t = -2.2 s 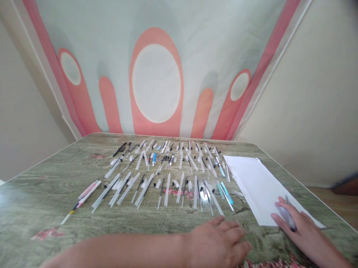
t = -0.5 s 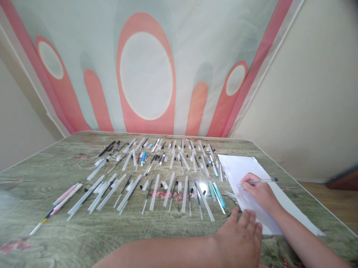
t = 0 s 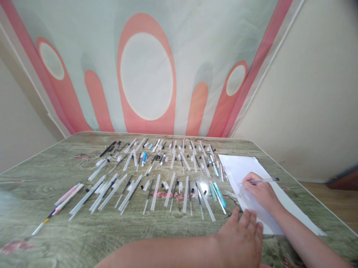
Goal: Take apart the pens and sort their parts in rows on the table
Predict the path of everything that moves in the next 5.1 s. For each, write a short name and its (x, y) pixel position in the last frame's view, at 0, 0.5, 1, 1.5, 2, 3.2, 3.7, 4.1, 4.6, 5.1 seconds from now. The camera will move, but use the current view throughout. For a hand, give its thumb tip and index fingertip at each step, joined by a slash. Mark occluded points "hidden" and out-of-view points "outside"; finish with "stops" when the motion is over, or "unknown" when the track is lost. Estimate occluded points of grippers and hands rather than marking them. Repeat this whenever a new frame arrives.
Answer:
clear pen with black end plug: (260, 182) (260, 181) (260, 181) (262, 182) (263, 176) (265, 175) (221, 179) (223, 187) (226, 202) (223, 202)
small clear pen tip cone: hidden hidden hidden hidden hidden (221, 188) (184, 181) (184, 184) (189, 189) (189, 189)
right hand: (246, 183)/(246, 185) (246, 183)/(246, 185) (246, 183)/(247, 186) (246, 182)/(247, 185) (252, 173)/(247, 171) (256, 172)/(251, 171) (218, 176)/(211, 177) (220, 185)/(213, 184) (213, 200)/(209, 194) (209, 198)/(206, 196)

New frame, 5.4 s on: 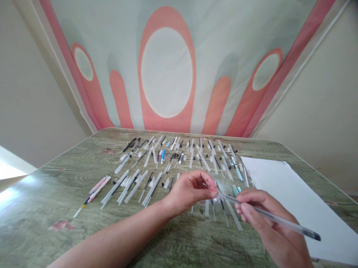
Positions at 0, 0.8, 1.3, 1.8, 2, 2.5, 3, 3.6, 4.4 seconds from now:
clear pen with black end plug: (264, 213) (262, 213) (261, 211) (248, 198) (248, 198) (248, 198) (242, 196) (235, 194) (287, 166)
left hand: (218, 197)/(213, 189) (219, 195)/(211, 190) (220, 196)/(212, 190) (216, 195)/(218, 195) (216, 195)/(218, 195) (217, 194)/(217, 194) (221, 199)/(220, 193) (214, 183)/(214, 180) (265, 202)/(266, 200)
right hand: (245, 206)/(240, 202) (244, 207)/(239, 205) (242, 207)/(239, 204) (240, 195)/(237, 198) (241, 195)/(238, 197) (240, 195)/(236, 196) (240, 193)/(236, 193) (231, 201)/(225, 191) (293, 173)/(279, 167)

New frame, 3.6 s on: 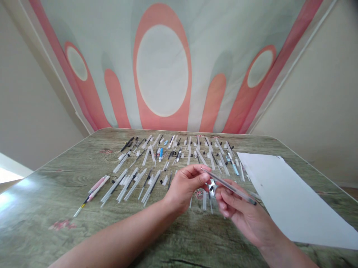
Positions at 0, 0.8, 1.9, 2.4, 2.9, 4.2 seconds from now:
clear pen with black end plug: (230, 187) (279, 159) (217, 194) (215, 194) (213, 195) (205, 198)
translucent pen cap: hidden (261, 195) (185, 180) (190, 183) (193, 186) (192, 192)
left hand: (210, 177)/(210, 174) (259, 194)/(260, 192) (184, 175)/(184, 177) (190, 179)/(188, 182) (192, 181)/(189, 184) (190, 186)/(211, 198)
right hand: (226, 194)/(221, 185) (283, 165)/(271, 160) (220, 199)/(213, 194) (219, 199)/(213, 193) (218, 200)/(212, 194) (218, 210)/(210, 207)

